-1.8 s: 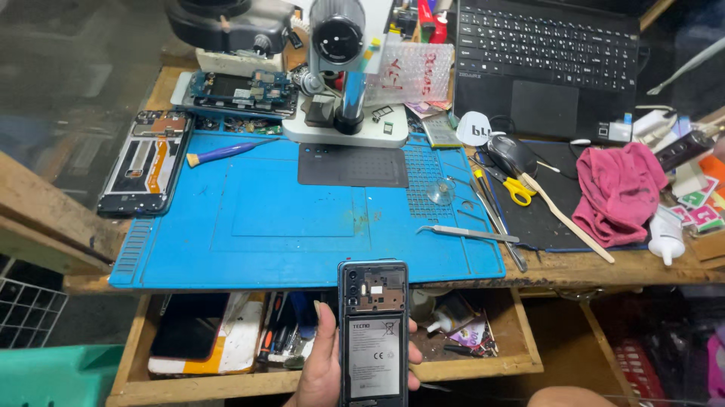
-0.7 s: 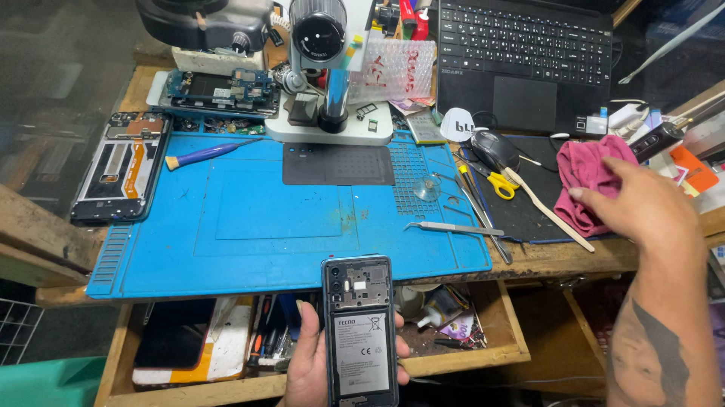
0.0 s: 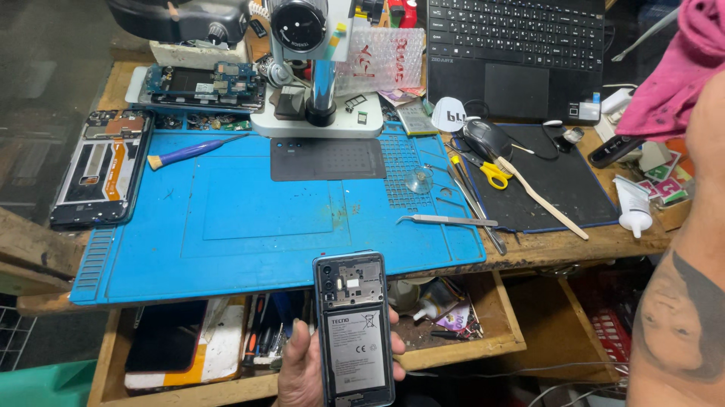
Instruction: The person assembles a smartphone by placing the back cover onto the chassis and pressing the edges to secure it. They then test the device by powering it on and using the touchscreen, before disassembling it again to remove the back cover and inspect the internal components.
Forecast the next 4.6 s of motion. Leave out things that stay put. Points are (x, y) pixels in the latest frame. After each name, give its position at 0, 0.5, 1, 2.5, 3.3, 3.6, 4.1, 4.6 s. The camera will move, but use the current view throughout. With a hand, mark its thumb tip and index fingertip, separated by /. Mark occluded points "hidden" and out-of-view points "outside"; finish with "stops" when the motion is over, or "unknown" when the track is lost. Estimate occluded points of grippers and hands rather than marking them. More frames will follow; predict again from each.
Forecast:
blue Tecno smartphone: (355, 331) (392, 333) (391, 341) (377, 336) (368, 331) (368, 334) (384, 342) (385, 342)
pink cloth: (683, 81) (544, 144) stops
left hand: (293, 318)/(384, 306) (397, 377)/(377, 306) (395, 392)/(374, 322) (392, 365)/(368, 302) (301, 297)/(401, 316) (305, 303)/(395, 300) (330, 327)/(378, 290) (330, 321)/(377, 286)
right hand: (686, 112)/(691, 111) (459, 286)/(442, 235) (421, 307)/(407, 286) (392, 352)/(378, 296) (403, 279)/(406, 302) (402, 298)/(392, 298) (410, 322)/(408, 302) (417, 313)/(405, 296)

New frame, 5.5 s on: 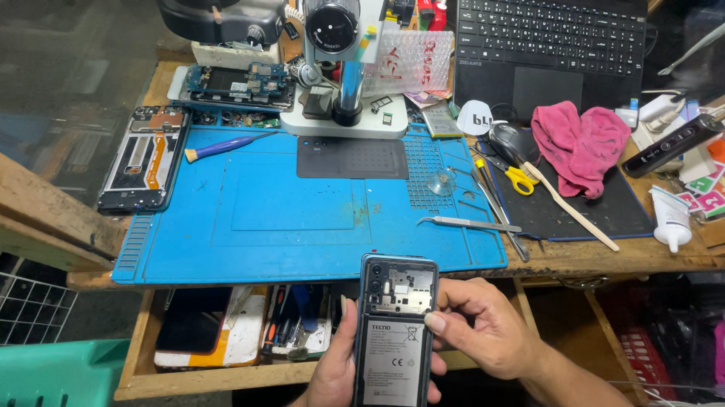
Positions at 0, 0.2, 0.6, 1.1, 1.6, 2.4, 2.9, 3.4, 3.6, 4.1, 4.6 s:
blue Tecno smartphone: (397, 333) (396, 332) (397, 332) (349, 179) (340, 174) (345, 179) (342, 176) (338, 173) (342, 171) (343, 169) (351, 175)
left hand: (343, 300)/(427, 317) (339, 298)/(428, 319) (340, 297)/(431, 318) (306, 161)/(372, 160) (316, 159)/(331, 154) (342, 164)/(326, 147) (369, 172)/(332, 144) (362, 168)/(327, 144) (371, 172)/(331, 144) (379, 176)/(335, 144) (402, 194)/(337, 147)
right hand: (434, 321)/(430, 331) (438, 321)/(436, 332) (435, 328)/(436, 332) (394, 295)/(409, 222) (388, 243)/(386, 208) (396, 235)/(415, 239) (388, 225)/(410, 224) (383, 218)/(407, 215) (380, 215)/(401, 209) (384, 208)/(401, 202) (405, 231)/(402, 181)

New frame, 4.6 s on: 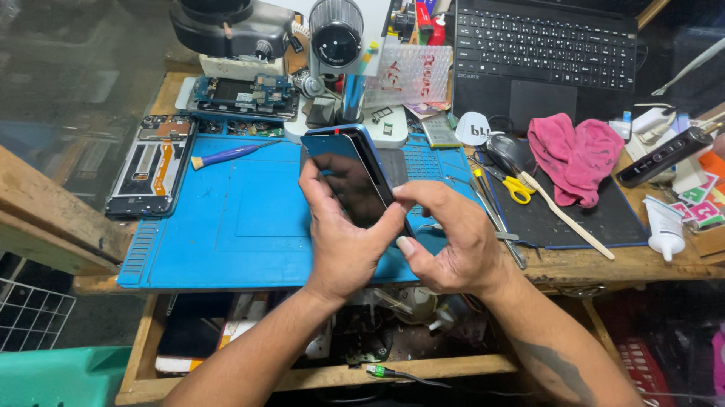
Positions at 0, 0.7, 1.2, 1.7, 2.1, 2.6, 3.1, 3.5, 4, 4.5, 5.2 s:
blue Tecno smartphone: (353, 183) (366, 189) (368, 185) (383, 191) (392, 191) (394, 192) (395, 194) (392, 193) (373, 194) (430, 191) (419, 198)
left hand: (404, 201)/(341, 155) (414, 216)/(339, 155) (413, 216)/(335, 149) (419, 227)/(354, 146) (421, 233)/(366, 144) (420, 235)/(365, 146) (421, 236)/(366, 145) (422, 235)/(366, 148) (372, 187)/(389, 197) (409, 264)/(369, 171) (424, 279)/(414, 183)
right hand: (407, 238)/(404, 189) (417, 249)/(419, 202) (426, 245)/(419, 203) (430, 218)/(422, 210) (432, 225)/(428, 222) (433, 227)/(429, 222) (434, 229)/(430, 226) (431, 231)/(427, 219) (387, 272)/(372, 244) (431, 227)/(442, 127) (447, 238)/(415, 123)

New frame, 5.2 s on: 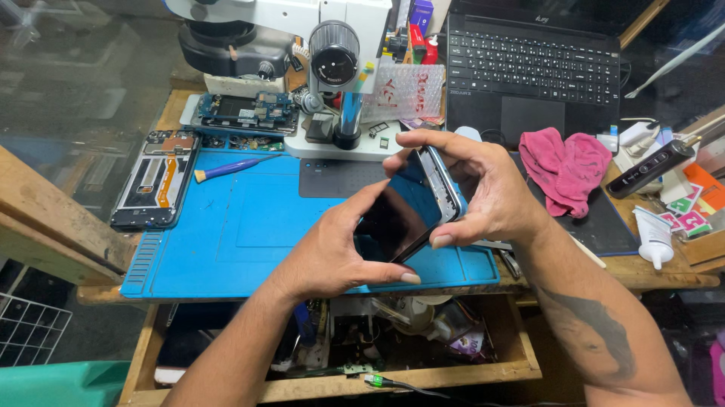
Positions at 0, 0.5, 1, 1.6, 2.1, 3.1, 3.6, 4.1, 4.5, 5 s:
blue Tecno smartphone: (408, 207) (394, 185) (393, 185) (375, 175) (380, 176) (351, 172) (326, 168) (320, 174) (316, 178) (289, 172)
left hand: (413, 283)/(404, 192) (405, 240)/(368, 155) (393, 227)/(360, 150) (401, 221)/(363, 170) (404, 224)/(357, 164) (388, 210)/(359, 181) (348, 179)/(332, 163) (352, 185)/(323, 164) (334, 177)/(315, 167) (298, 166)/(289, 164)
right hand: (432, 243)/(403, 137) (470, 193)/(441, 148) (454, 174)/(465, 192) (403, 175)/(403, 178) (423, 149)/(441, 174) (377, 183)/(396, 195) (361, 232)/(382, 231) (360, 215)/(378, 210) (368, 226)/(390, 215) (394, 209)/(402, 190)

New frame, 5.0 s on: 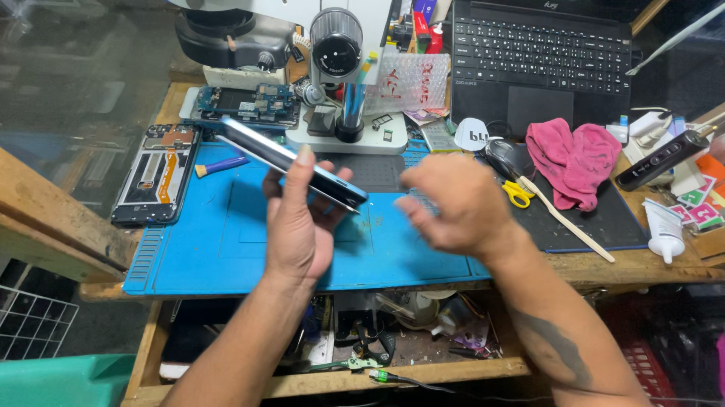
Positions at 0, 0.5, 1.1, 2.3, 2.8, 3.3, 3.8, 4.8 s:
blue Tecno smartphone: (293, 165) (254, 158) (253, 161) (290, 171) (293, 172) (292, 172) (292, 170) (288, 200)
small SIM card tray: (387, 136) (387, 136) (386, 146) (365, 198) (359, 201) (358, 200) (366, 197) (366, 214)
left hand: (302, 159)/(292, 157) (271, 152)/(253, 148) (266, 155)/(250, 150) (323, 173)/(284, 156) (341, 177)/(284, 155) (339, 178)/(281, 154) (330, 175)/(280, 153) (345, 204)/(272, 161)
right hand: (402, 203)/(410, 183) (422, 141)/(422, 128) (391, 155)/(386, 138) (374, 203)/(379, 187) (372, 206)/(372, 190) (369, 207)/(368, 195) (376, 213)/(385, 195) (373, 226)/(384, 214)

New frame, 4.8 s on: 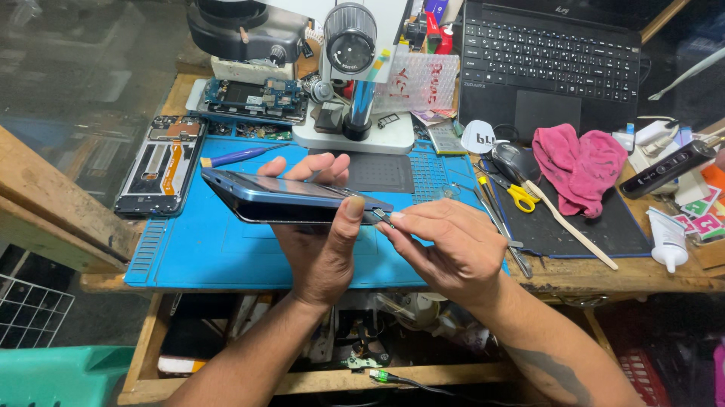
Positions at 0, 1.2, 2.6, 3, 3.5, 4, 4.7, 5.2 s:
blue Tecno smartphone: (299, 198) (317, 208) (336, 185) (342, 189) (408, 183) (391, 219) (351, 166) (363, 172)
left hand: (357, 204)/(284, 158) (394, 226)/(316, 171) (375, 194)/(332, 160) (363, 187)/(333, 174) (287, 167)/(394, 166) (345, 186)/(421, 214) (301, 166)/(379, 163) (315, 172)/(384, 163)
right hand: (383, 227)/(396, 214) (401, 227)/(399, 212) (398, 225)/(394, 217) (375, 237)/(379, 193) (456, 186)/(443, 175) (422, 192)/(404, 179) (384, 262)/(402, 222) (371, 277)/(371, 246)

